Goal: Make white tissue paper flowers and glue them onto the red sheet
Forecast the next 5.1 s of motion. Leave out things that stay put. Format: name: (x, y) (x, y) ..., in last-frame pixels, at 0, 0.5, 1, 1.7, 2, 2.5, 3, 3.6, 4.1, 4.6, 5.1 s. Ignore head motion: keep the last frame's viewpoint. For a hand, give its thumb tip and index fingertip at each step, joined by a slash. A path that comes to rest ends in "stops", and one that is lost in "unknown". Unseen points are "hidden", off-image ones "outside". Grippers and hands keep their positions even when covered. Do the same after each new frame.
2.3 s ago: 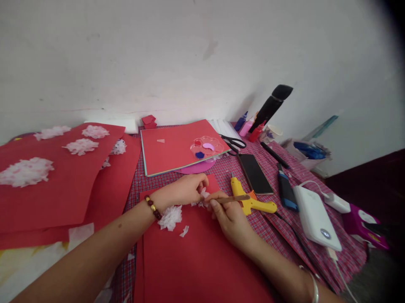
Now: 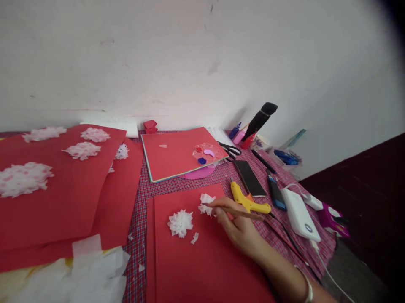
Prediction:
wooden stick tool: (234, 211) (242, 212) (298, 235) (246, 196) (245, 191) (233, 190) (233, 187) (237, 234) (243, 298) stops
yellow hot glue gun: (246, 201) (246, 201) (246, 201) (246, 201) (246, 201) (246, 201) (246, 201) (246, 201) (246, 201) (269, 184) (237, 189)
red sheet with two tissue flowers: (201, 254) (201, 254) (209, 264) (206, 255) stops
right hand: (218, 211)/(210, 208) (225, 212)/(219, 212) (273, 231)/(256, 223) (235, 197)/(225, 203) (231, 191)/(222, 193) (221, 190)/(215, 202) (224, 188)/(221, 200) (256, 203)/(244, 208) (261, 212)/(245, 194) (266, 193)/(258, 182) (244, 198)/(233, 197)

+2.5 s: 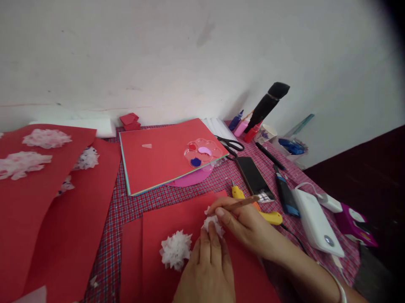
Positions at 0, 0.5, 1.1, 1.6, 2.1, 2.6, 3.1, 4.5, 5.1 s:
wooden stick tool: (234, 205) (234, 201) (241, 273) outside stops
yellow hot glue gun: (252, 209) (252, 209) (252, 209) (252, 209) (282, 193) (239, 211) (233, 213) (239, 203) (256, 225)
left hand: (218, 261)/(222, 237) (205, 256)/(216, 218) (212, 220)/(213, 196) (218, 219)/(221, 215) (236, 253)/(232, 232) (240, 262)/(236, 240) stops
right hand: (217, 209)/(211, 223) (221, 206)/(218, 221) (269, 237)/(251, 243) (270, 227)/(249, 203) (279, 206)/(267, 189) (251, 227)/(235, 220) (243, 227)/(231, 223) (248, 214)/(240, 213) (270, 237)/(254, 210)

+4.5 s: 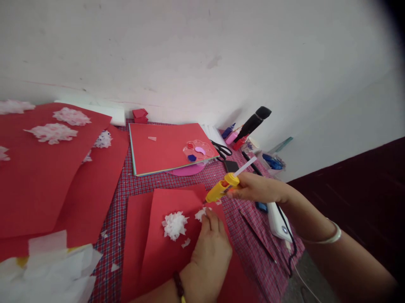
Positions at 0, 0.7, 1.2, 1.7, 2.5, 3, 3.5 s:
wooden stick tool: (216, 297) (216, 297) outside (216, 298) (225, 252) (228, 245) (231, 233)
yellow hot glue gun: (223, 188) (233, 211) (233, 223) stops
small white tissue square: hidden hidden hidden hidden (149, 246) (160, 245) (188, 254)
right hand: (228, 194)/(222, 195) (242, 219)/(233, 199) (215, 282)/(205, 298) outside (201, 251)/(182, 256) (208, 246)/(191, 252) (218, 221)/(200, 231)

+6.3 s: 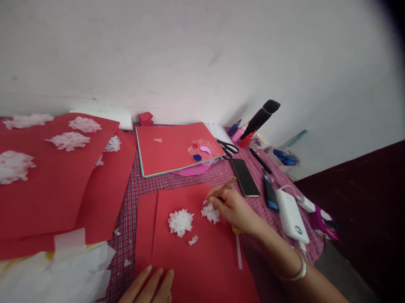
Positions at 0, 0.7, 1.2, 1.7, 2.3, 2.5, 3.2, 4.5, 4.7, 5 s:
wooden stick tool: (221, 190) (227, 191) (218, 228) (203, 245) (202, 251) (215, 253) (234, 250) (269, 176) (245, 175) (233, 175)
small white tissue square: hidden hidden hidden hidden hidden hidden (183, 261) (235, 192) (223, 193) (216, 190)
right hand: (211, 199)/(207, 204) (215, 198)/(213, 205) (204, 238)/(199, 245) (190, 265)/(182, 270) (186, 274)/(179, 280) (194, 272)/(185, 278) (212, 259)/(201, 258) (252, 181)/(244, 186) (231, 181)/(229, 187) (223, 183)/(218, 186)

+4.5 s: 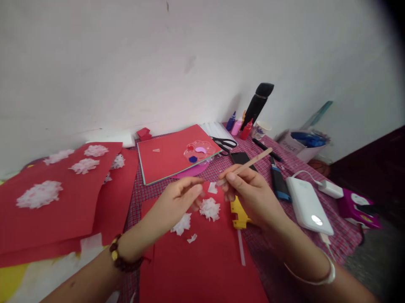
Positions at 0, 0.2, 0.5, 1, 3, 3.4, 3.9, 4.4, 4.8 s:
wooden stick tool: (244, 167) (230, 169) (222, 171) (211, 180) (246, 172) (249, 166) (250, 165) (238, 173) (240, 177)
small white tissue square: (213, 188) (210, 190) (207, 188) (202, 195) hidden hidden hidden hidden hidden
left hand: (202, 192)/(207, 186) (197, 201)/(205, 197) (197, 211)/(206, 212) (203, 225)/(208, 213) unknown
right hand: (227, 174)/(222, 181) (216, 178)/(216, 183) (212, 180)/(209, 184) (204, 189)/(201, 193) (231, 180)/(228, 186) (234, 173)/(231, 177) (241, 174)/(235, 180) (232, 182)/(226, 184) (225, 186)/(219, 184)

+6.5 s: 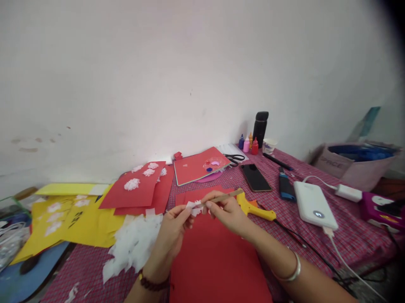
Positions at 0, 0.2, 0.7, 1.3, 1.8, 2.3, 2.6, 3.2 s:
wooden stick tool: (218, 199) (218, 198) (217, 196) (227, 186) (246, 171) (240, 174) (233, 180) (226, 190)
small white tissue square: (192, 206) (192, 206) (194, 209) (205, 203) (228, 185) (230, 191) hidden hidden
left hand: (194, 208)/(195, 210) (194, 208)/(195, 212) (192, 210)/(195, 209) (205, 199)/(202, 186) (217, 193)/(217, 189) (221, 206)/(219, 208) (220, 202)/(218, 205) (217, 203)/(217, 205)
right hand: (207, 202)/(204, 207) (207, 202)/(203, 205) (206, 199)/(204, 202) (217, 192)/(214, 193) (237, 169)/(238, 177) (233, 177)/(235, 183) (230, 188)/(230, 195) (225, 192)/(226, 199)

